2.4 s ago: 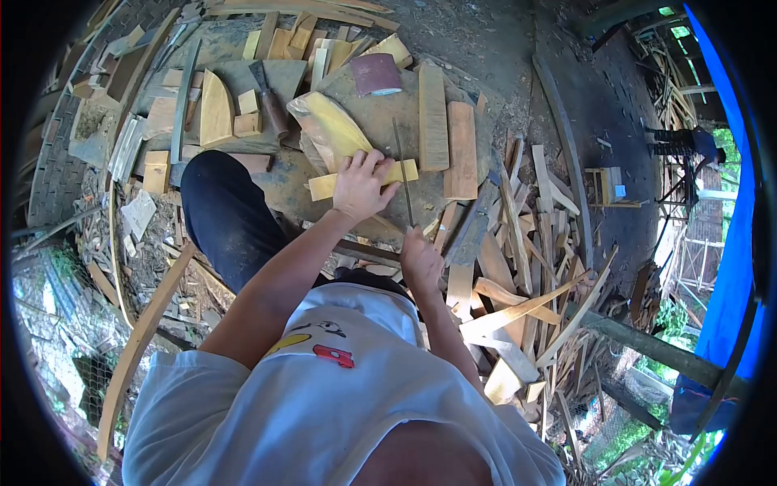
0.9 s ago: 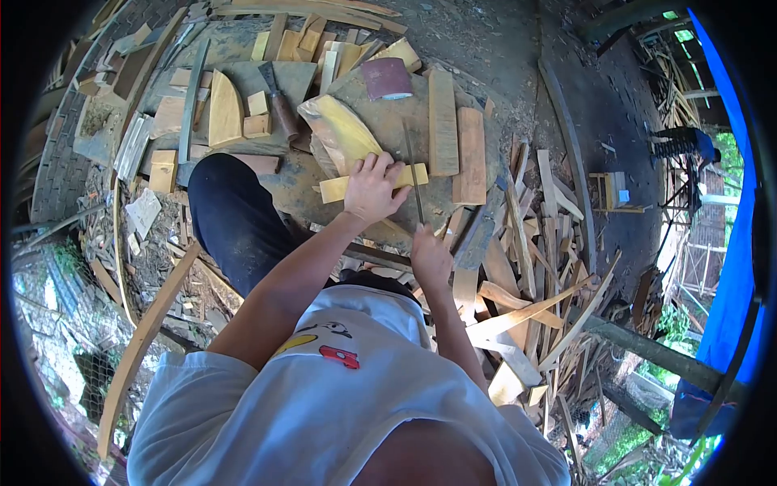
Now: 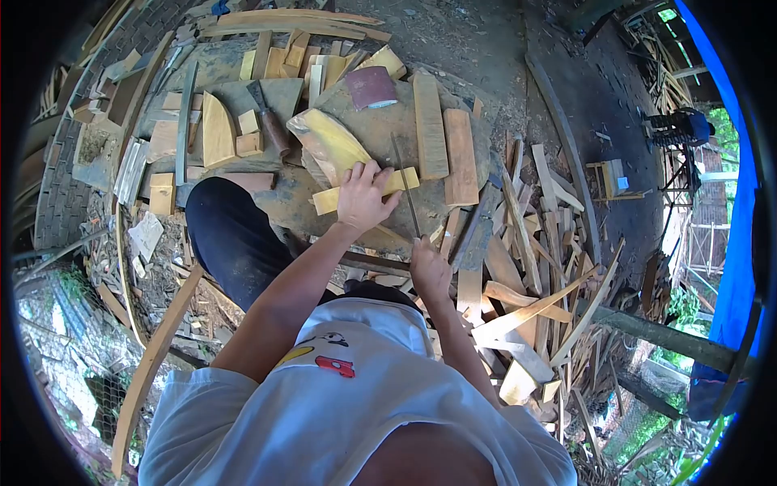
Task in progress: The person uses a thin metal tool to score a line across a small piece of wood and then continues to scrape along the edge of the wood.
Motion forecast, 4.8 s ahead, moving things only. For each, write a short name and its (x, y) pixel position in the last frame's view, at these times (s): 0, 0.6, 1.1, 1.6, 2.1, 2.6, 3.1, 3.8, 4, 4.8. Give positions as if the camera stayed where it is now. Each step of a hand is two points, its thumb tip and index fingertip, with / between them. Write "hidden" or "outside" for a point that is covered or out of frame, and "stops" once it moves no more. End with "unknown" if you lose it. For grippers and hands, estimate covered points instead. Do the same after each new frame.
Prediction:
thin metal file: (406, 190) (402, 172) (399, 165) (396, 157) (398, 155) (396, 154) (397, 153) (402, 177) (399, 164) (401, 167)
right hand: (415, 239)/(421, 244) (412, 224)/(417, 231) (410, 216)/(415, 222) (406, 211)/(412, 216) (406, 205)/(409, 213) (405, 207)/(410, 213) (405, 204)/(409, 210) (407, 224)/(412, 229) stops

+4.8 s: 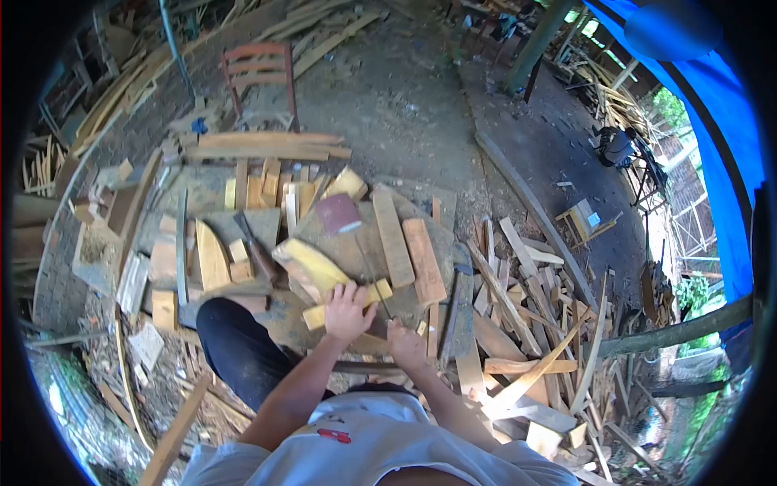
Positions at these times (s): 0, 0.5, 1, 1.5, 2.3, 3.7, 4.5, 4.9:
right hand: (388, 323)/(394, 326) (390, 324)/(394, 324) (388, 325)/(395, 328) (386, 322)/(393, 326) (381, 310)/(387, 315) (385, 305)/(391, 311) stops

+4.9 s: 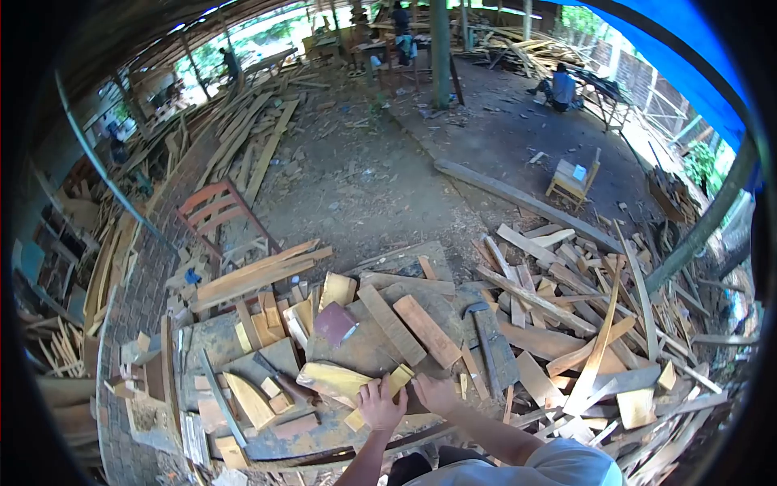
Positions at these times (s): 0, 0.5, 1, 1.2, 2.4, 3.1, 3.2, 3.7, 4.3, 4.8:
thin metal file: (397, 362) (402, 360) (398, 358) (400, 360) (398, 356) (396, 355) (397, 355) (389, 362) (382, 366) (377, 364)

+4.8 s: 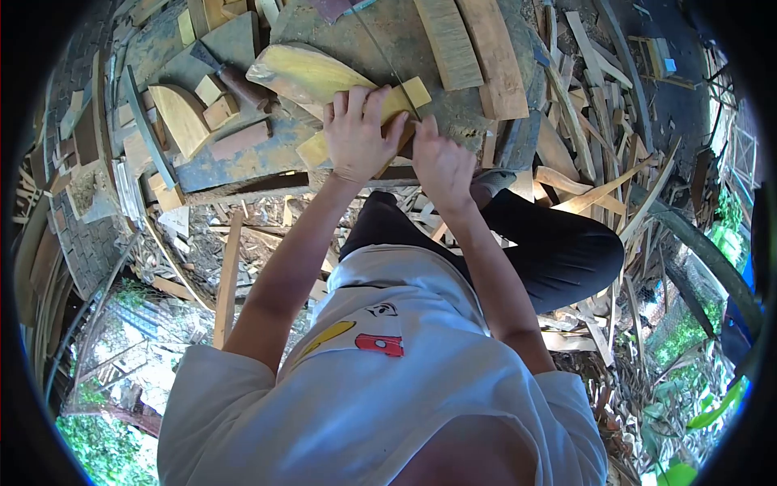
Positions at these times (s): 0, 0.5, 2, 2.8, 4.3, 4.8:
thin metal file: (391, 68) (399, 82) (404, 84) (404, 71) stops
right hand: (420, 130)/(429, 138) (426, 148)/(435, 141) (429, 155)/(439, 156) (423, 142)/(434, 134) (421, 139)/(433, 128) (422, 144)/(435, 134)

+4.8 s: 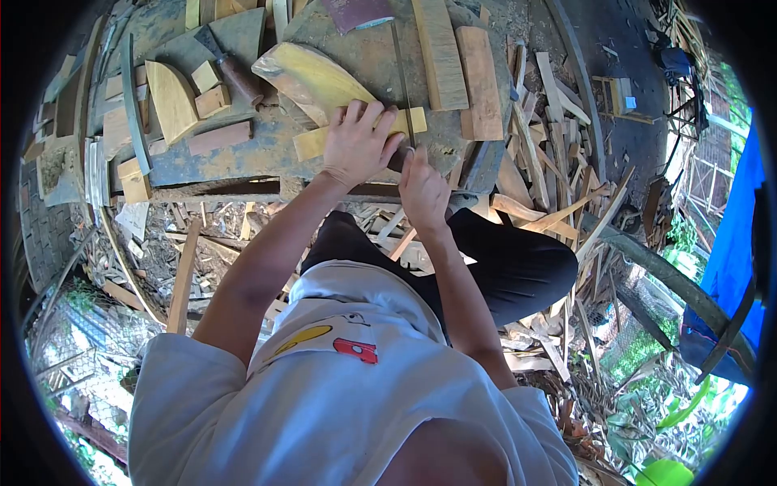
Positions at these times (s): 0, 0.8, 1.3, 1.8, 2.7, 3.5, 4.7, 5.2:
thin metal file: (404, 87) (402, 79) (403, 85) (404, 79) (401, 81) (407, 108) (409, 87) (412, 109)
right hand: (406, 156)/(419, 148) (406, 139)/(420, 133) (409, 152)/(422, 143) (406, 145)/(422, 136) (408, 143)/(418, 135) (411, 173)/(422, 169) (407, 153)/(420, 147) (407, 171)/(417, 168)

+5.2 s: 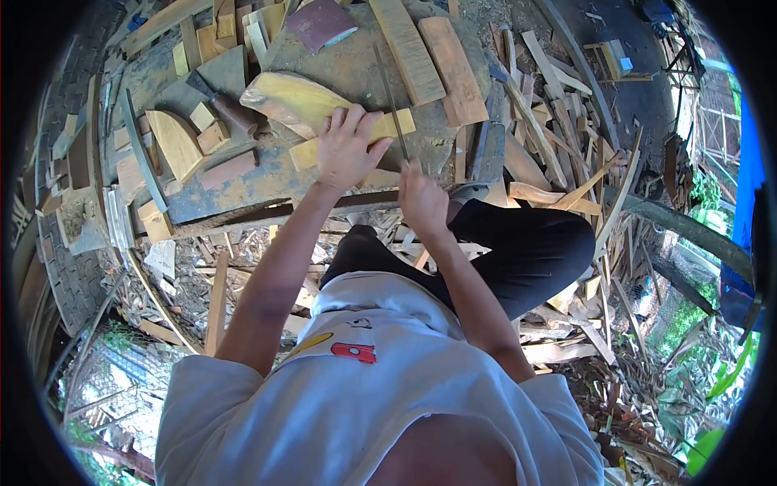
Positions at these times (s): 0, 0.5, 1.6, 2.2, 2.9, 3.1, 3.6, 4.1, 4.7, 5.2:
thin metal file: (393, 109) (394, 115) (394, 113) (386, 91) (400, 129) (383, 90) (385, 89) (387, 90) (396, 114) (393, 110)
right hand: (400, 169)/(411, 165) (407, 178)/(415, 176) (411, 178)/(419, 172) (405, 150)/(417, 141) (416, 193)/(425, 182) (401, 149)/(411, 144) (399, 151)/(411, 140) (402, 151)/(415, 141) (407, 179)/(418, 170) (410, 177)/(421, 168)

